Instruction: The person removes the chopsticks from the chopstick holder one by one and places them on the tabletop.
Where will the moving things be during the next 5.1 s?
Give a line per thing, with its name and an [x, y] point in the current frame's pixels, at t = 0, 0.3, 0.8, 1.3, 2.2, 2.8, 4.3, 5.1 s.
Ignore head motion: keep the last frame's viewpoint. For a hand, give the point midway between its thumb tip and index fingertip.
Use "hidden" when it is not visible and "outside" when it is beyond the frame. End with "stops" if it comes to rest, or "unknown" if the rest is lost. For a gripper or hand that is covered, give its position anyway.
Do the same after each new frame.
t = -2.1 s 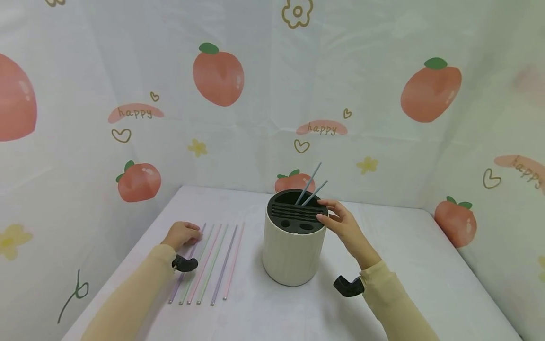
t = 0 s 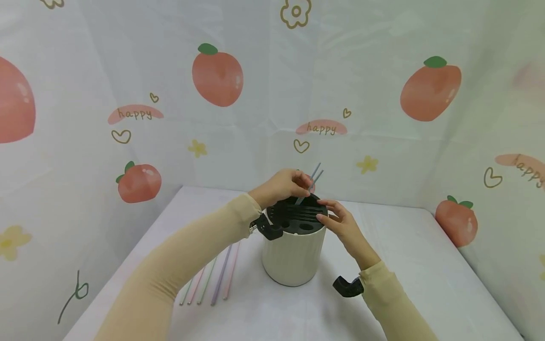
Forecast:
blue chopstick: [304, 193] [286, 154] [213, 156] [184, 222] [176, 258] [178, 261] hidden hidden
left hand: [309, 190] [282, 137] [208, 126] [187, 196] [182, 236] [185, 241] [259, 175] [311, 179]

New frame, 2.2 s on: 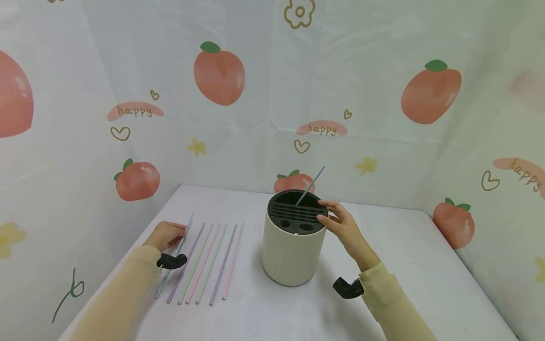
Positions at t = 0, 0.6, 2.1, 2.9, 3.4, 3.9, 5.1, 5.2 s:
blue chopstick: [303, 195] [303, 195] [303, 195] [303, 195] [304, 194] [285, 156] [174, 238] [172, 243]
left hand: [181, 235] [184, 240] [261, 175] [313, 179] [312, 185] [280, 132] [178, 213] [177, 220]

